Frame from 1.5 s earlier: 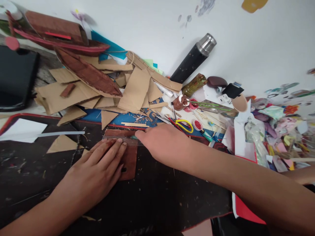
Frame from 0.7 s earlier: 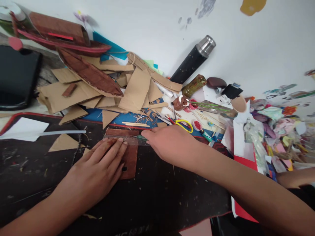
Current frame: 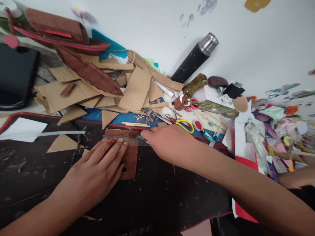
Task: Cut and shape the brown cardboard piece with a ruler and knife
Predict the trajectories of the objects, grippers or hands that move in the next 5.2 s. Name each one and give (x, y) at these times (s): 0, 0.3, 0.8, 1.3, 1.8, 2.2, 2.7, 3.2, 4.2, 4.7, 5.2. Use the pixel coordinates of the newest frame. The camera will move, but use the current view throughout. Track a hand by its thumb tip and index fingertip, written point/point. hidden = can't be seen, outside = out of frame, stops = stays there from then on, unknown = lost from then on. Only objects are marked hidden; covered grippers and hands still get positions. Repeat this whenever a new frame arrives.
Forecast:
green utility knife: (140, 138) (140, 138) (135, 137) (138, 137) (137, 136) (126, 137) (126, 136) (129, 137) (140, 137) stops
right hand: (153, 139)/(148, 140) (153, 139)/(147, 139) (149, 136)/(144, 140) (152, 138)/(144, 137) (151, 138)/(144, 136) (141, 137)/(134, 137) (138, 137)/(133, 138) (143, 137)/(140, 139) (153, 137)/(147, 137) (154, 139)/(150, 140) (154, 139)/(149, 139)

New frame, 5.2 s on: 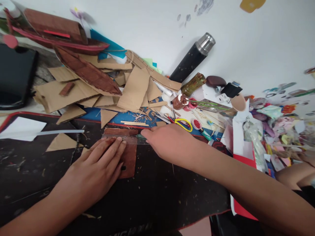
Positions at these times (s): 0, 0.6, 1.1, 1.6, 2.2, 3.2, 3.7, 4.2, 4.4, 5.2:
left hand: (118, 163)/(129, 140) (114, 165)/(128, 145) (118, 162)/(129, 143) (118, 162)/(130, 142) (118, 162)/(128, 143) (116, 164)/(127, 146) (119, 162)/(127, 145) (119, 161)/(127, 144) (119, 163)/(127, 145) (118, 163)/(130, 142)

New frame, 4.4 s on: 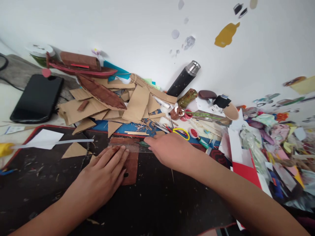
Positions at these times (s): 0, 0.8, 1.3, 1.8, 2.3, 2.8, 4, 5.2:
metal ruler: (136, 149) (136, 149) (136, 149) (136, 149) (135, 149) (135, 149) (134, 150) (143, 155)
green utility knife: (144, 144) (143, 145) (143, 145) (143, 145) (138, 144) (138, 144) (146, 150) (160, 156)
left hand: (122, 170)/(129, 153) (122, 169)/(132, 149) (122, 170)/(131, 150) (122, 169)/(133, 148) (119, 171)/(132, 152) (122, 169)/(133, 149) (123, 169)/(130, 157) (123, 168)/(122, 140)
right hand: (154, 146)/(149, 145) (154, 147)/(149, 147) (153, 146)/(150, 148) (154, 146)/(149, 147) (150, 146)/(146, 148) (150, 145)/(145, 147) (146, 158)/(145, 149) (159, 163)/(159, 155)

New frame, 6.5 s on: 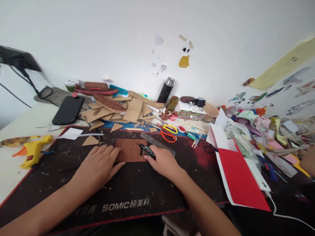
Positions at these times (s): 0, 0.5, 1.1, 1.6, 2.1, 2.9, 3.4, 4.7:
brown cardboard piece with slot: (130, 150) (134, 144) (134, 144) (132, 144) (132, 145) (133, 140) stops
green utility knife: (148, 151) (154, 139) (157, 139) (142, 144) (140, 143) (140, 145) (135, 148) (133, 146)
left hand: (123, 161)/(120, 153) (123, 156)/(125, 149) (108, 149)/(113, 147) (115, 165)/(128, 158) (114, 158)/(126, 152) stops
right hand: (146, 157)/(148, 154) (148, 143)/(149, 142) (149, 141)/(150, 142) (138, 149)/(142, 154) (136, 148)/(138, 149) (137, 150)/(134, 147) stops

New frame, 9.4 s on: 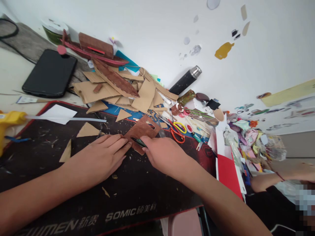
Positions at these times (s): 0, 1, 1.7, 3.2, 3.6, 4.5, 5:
green utility knife: (140, 142) (139, 141) (137, 140) (139, 144) (145, 150) (150, 141) (153, 140)
left hand: (122, 155)/(133, 146) (122, 155)/(132, 146) (121, 156)/(131, 146) (121, 155)/(133, 146) (120, 154)/(132, 145) (119, 159)/(136, 152) (125, 150)/(132, 137)
right hand: (147, 149)/(144, 144) (148, 147)/(144, 145) (149, 147)/(142, 144) (148, 151)/(143, 148) (147, 156)/(143, 150) (146, 138)/(142, 136) (150, 139)/(147, 135)

